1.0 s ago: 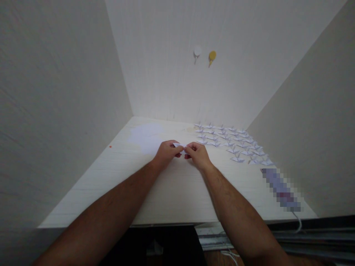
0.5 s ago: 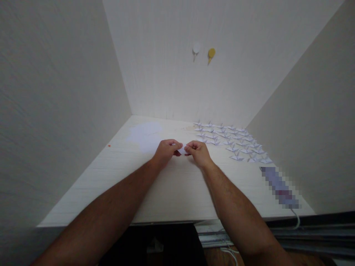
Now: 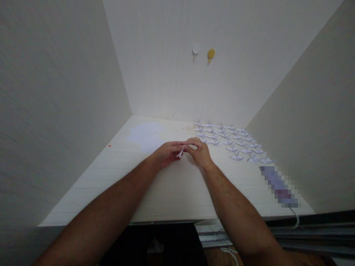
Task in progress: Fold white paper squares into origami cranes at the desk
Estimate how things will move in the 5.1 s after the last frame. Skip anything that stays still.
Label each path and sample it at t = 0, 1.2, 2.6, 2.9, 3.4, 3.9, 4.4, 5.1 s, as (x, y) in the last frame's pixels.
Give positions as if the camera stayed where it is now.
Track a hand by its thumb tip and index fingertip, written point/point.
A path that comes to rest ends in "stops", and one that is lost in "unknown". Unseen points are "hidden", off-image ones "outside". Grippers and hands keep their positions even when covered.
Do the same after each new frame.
partly folded white paper crane: (181, 151) (179, 151) (182, 150) (183, 149) (184, 147) (183, 147) (184, 149) (181, 144)
left hand: (184, 148)/(187, 145) (183, 148)/(181, 150) (184, 147)/(182, 149) (184, 146)/(183, 148) (185, 147)/(183, 147) (183, 146)/(182, 146) (184, 148)/(182, 150) (181, 142)/(179, 139)

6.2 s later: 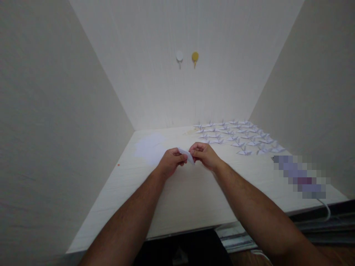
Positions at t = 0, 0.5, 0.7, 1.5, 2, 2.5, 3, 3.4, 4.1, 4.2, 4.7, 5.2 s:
left hand: (189, 156)/(186, 156) (188, 153)/(187, 153) (188, 152)/(186, 153) (188, 153)/(188, 155) (187, 151)/(186, 152) (187, 151)/(187, 151) (186, 150)/(186, 150) (187, 151)/(187, 153) (185, 149)/(184, 153) (185, 149)/(185, 152) (186, 148)/(186, 152) (188, 152)/(187, 154)

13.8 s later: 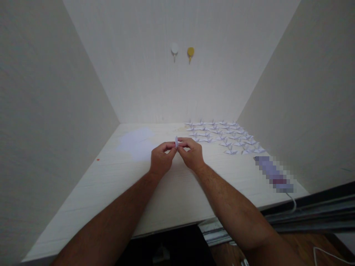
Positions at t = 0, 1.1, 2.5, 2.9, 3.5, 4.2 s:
left hand: (176, 147)/(177, 146) (176, 147)/(175, 146) (177, 149)/(174, 149) (175, 148)/(173, 149) (176, 148)/(173, 143) (176, 150)/(172, 151)

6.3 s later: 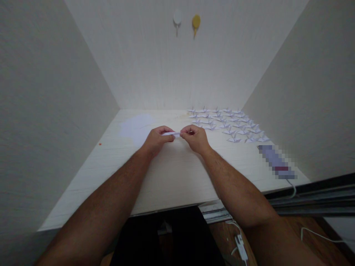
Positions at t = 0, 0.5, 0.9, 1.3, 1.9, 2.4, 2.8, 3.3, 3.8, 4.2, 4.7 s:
partly folded white paper crane: (173, 134) (174, 130) (177, 133) (177, 132) (177, 132) (178, 134) (177, 139) stops

